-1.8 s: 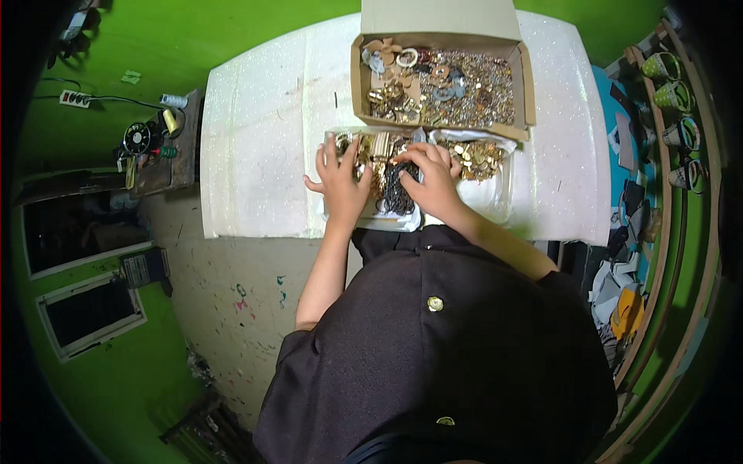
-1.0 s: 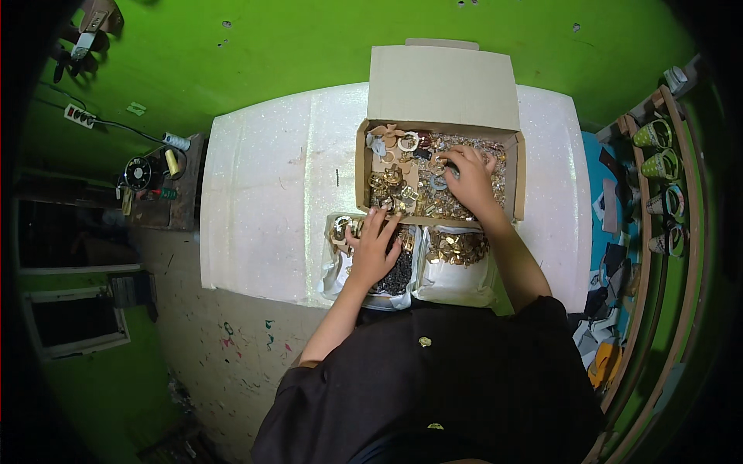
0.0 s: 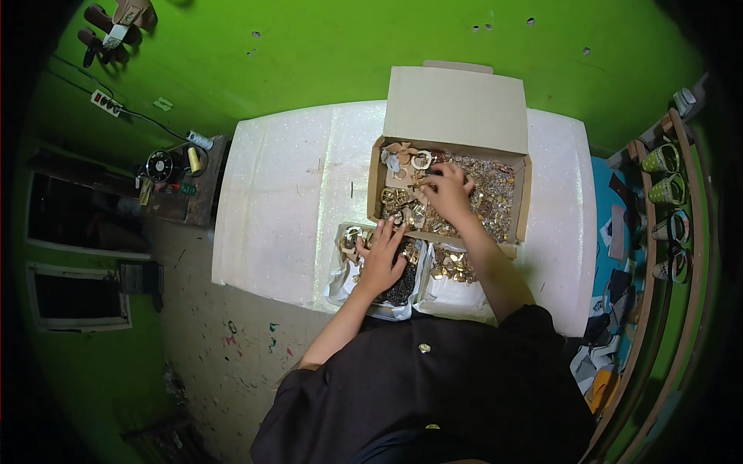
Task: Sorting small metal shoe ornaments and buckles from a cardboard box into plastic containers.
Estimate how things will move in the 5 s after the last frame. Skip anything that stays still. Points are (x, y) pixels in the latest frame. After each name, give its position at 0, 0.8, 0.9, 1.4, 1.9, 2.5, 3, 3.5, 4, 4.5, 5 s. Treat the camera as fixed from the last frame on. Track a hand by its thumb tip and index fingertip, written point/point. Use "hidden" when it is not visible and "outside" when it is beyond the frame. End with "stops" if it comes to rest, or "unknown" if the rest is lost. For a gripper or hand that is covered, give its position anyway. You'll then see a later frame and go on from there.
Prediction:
small dark ring buckle: (420, 186) (496, 199) (499, 202) (502, 200) (477, 220) (380, 297) (387, 294) (383, 294) hidden hidden hidden
tan ring ornament: hidden hidden hidden (447, 188) (357, 254) hidden hidden (352, 265) (351, 269) (347, 267) (354, 262)
left hand: (401, 258)/(402, 225) (441, 185)/(448, 170) (443, 187)/(447, 172) (441, 193)/(437, 188) (350, 252)/(351, 248) (354, 273)/(349, 269) (353, 257)/(352, 255) (346, 265)/(343, 253) (345, 269)/(329, 255) (339, 275)/(333, 276) (360, 274)/(356, 272)
right hand: (426, 191)/(426, 188) (492, 205)/(495, 202) (496, 205)/(499, 202) (500, 205)/(501, 200) (473, 228)/(473, 226) (389, 291)/(394, 286) (394, 300)/(399, 295) (390, 298)/(394, 293) (359, 270)/(365, 266) (359, 265)/(369, 258) (367, 269)/(372, 264)

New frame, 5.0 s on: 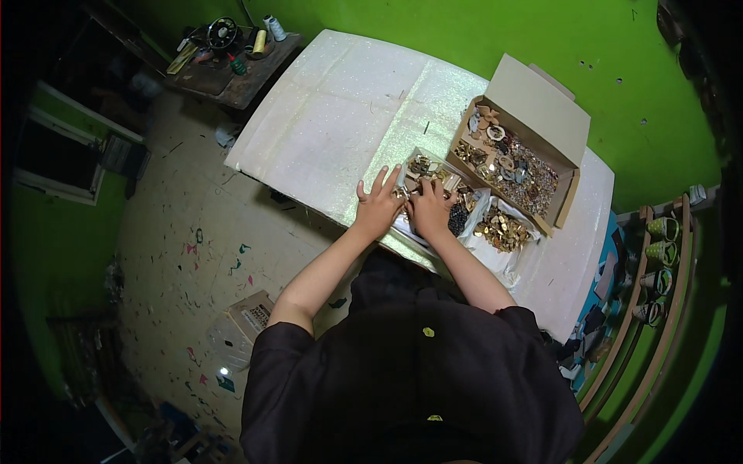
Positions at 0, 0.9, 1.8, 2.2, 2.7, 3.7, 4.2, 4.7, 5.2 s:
round gold ornament: hidden hidden hidden (498, 170) (504, 157) (486, 154) (479, 153) (403, 203) (398, 199)
dark red ring buckle: hidden hidden hidden hidden hidden hidden (524, 179) (495, 175) (472, 184)
left hand: (403, 207)/(399, 204) (402, 199)/(402, 185) (479, 165)/(488, 140) (476, 165)/(482, 146) (496, 163)/(492, 160) (479, 155)/(477, 151) (469, 153)/(467, 150) (394, 202)/(393, 202) (391, 200)/(390, 198)
right hand: (409, 206)/(414, 203) (426, 214)/(429, 190) (508, 176)/(513, 164) (497, 180)/(504, 167) (501, 171)/(512, 159) (531, 202)/(532, 194) (523, 186)/(526, 186) (494, 180)/(498, 179) (476, 188)/(478, 188)

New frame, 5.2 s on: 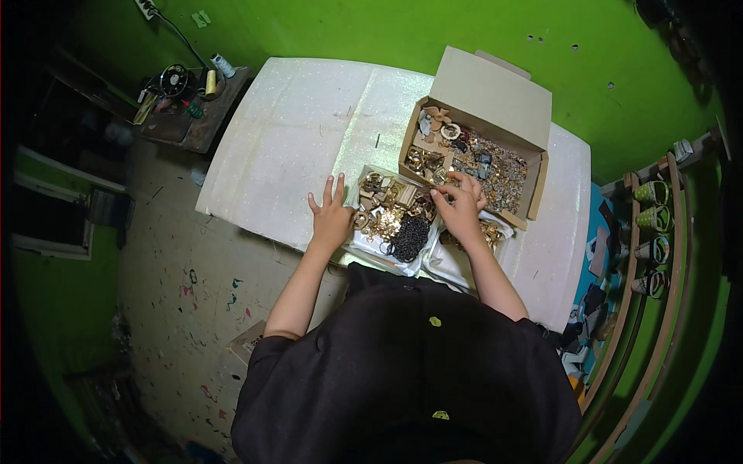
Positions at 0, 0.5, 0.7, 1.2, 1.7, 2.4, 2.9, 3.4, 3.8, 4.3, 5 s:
dark red ring buckle: (427, 193) (378, 214) (358, 221) (356, 220) (361, 218) (361, 217) (361, 217) hidden hidden hidden hidden
tan round buckle: hidden hidden hidden hidden hidden hidden (477, 168) (503, 175) stops
left hand: (354, 220)/(352, 219) (350, 221)/(353, 215) (348, 228)/(351, 219) (344, 235)/(348, 224) (355, 229)/(360, 207) (438, 210)/(443, 183) (441, 210)/(443, 180) (456, 160)/(456, 150) (450, 149)/(452, 143) (449, 163)/(452, 148) (452, 150)/(451, 143)
right hand: (433, 196)/(436, 194) (390, 226)/(387, 219) (373, 230)/(368, 228) (364, 227)/(362, 223) (393, 210)/(394, 204) (472, 187)/(476, 173) (481, 175)/(482, 172) (504, 187)/(506, 184) stops

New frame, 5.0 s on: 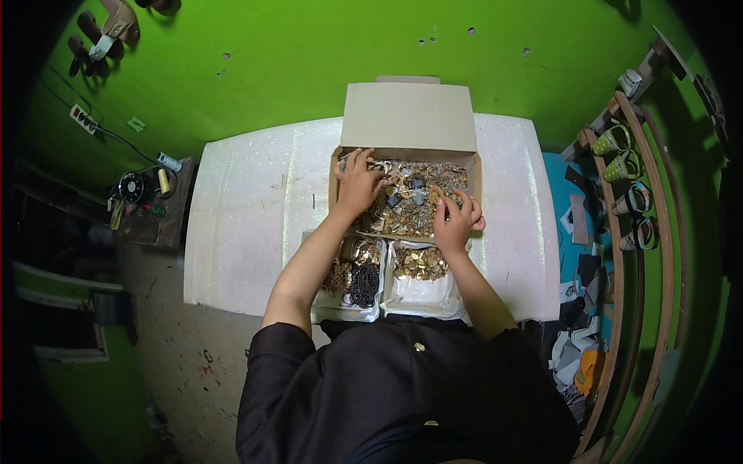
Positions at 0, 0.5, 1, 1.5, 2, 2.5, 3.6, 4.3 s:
tan round buckle: (435, 194) (435, 191) (378, 222) (323, 279) (321, 277) hidden (317, 278) hidden
shiny metal ring buckle: (389, 181) (383, 185) (333, 225) (295, 273) (289, 274) (303, 271) (340, 255) hidden
left hand: (384, 186)/(382, 179) (379, 191)/(377, 188) (329, 229)/(327, 224) (289, 277)/(288, 274) (285, 277)/(284, 274) (299, 273)/(298, 270) (325, 293)/(323, 288) (332, 283)/(328, 279)
right hand: (440, 205)/(442, 201) (440, 202)/(442, 197) (385, 233)/(389, 228) (330, 280)/(330, 275) (326, 270)/(325, 262) (310, 285)/(311, 268) (337, 263)/(340, 250) unknown

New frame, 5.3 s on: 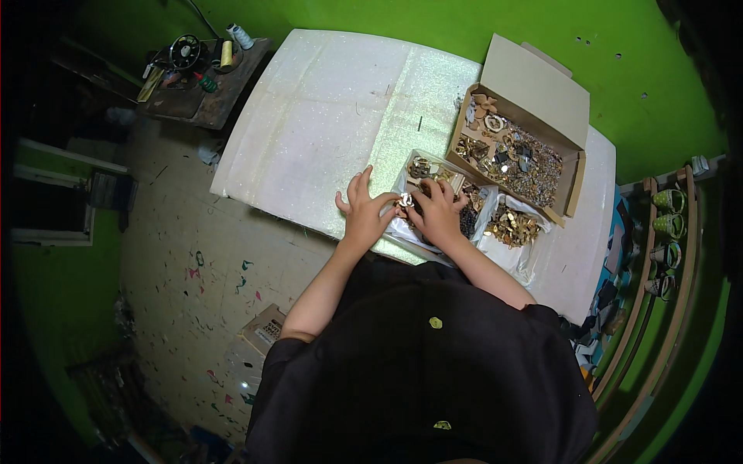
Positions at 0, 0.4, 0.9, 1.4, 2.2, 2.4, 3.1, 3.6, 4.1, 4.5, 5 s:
pale gold flower ring buckle: hidden hidden hidden hidden (506, 145) (503, 155) (485, 155) stops
left hand: (398, 214)/(396, 203) (398, 210)/(394, 189) (453, 185)/(453, 153) (470, 169)/(473, 144) (485, 157)/(484, 149) (491, 156)/(489, 158) (479, 158)/(474, 159) (478, 159)/(474, 158) stops
right hand: (410, 213)/(415, 196) (417, 213)/(422, 194) (482, 181)/(489, 169) (512, 158)/(513, 146) (511, 155)/(512, 151) (509, 166)/(510, 162) (513, 151)/(518, 144) (515, 154)/(518, 151) (520, 161)/(517, 163) (522, 161)/(520, 168) (519, 167)/(523, 171)

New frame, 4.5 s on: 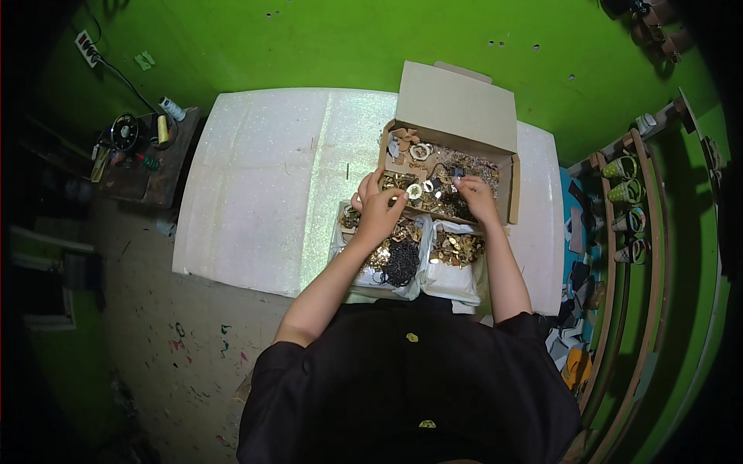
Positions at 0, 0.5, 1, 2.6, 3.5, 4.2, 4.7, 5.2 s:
pale gold flower ring buckle: (414, 191) (415, 190) (405, 187) (350, 251) (349, 248) (346, 244) hidden hidden
small silver ornament: (454, 182) (455, 181) hidden (388, 221) (362, 244) hidden hidden hidden
left hand: (407, 200)/(404, 196) (407, 200)/(404, 197) (398, 197)/(396, 195) (342, 256)/(340, 255) (341, 251)/(336, 243) (337, 250)/(333, 247) (332, 252)/(326, 246) (336, 249)/(334, 239)
right hand: (454, 182)/(455, 189) (453, 188)/(459, 190) (445, 189)/(447, 178) (388, 227)/(389, 222) (365, 250)/(368, 246) (356, 247)/(357, 243) (354, 246)/(355, 234) (356, 243)/(350, 234)

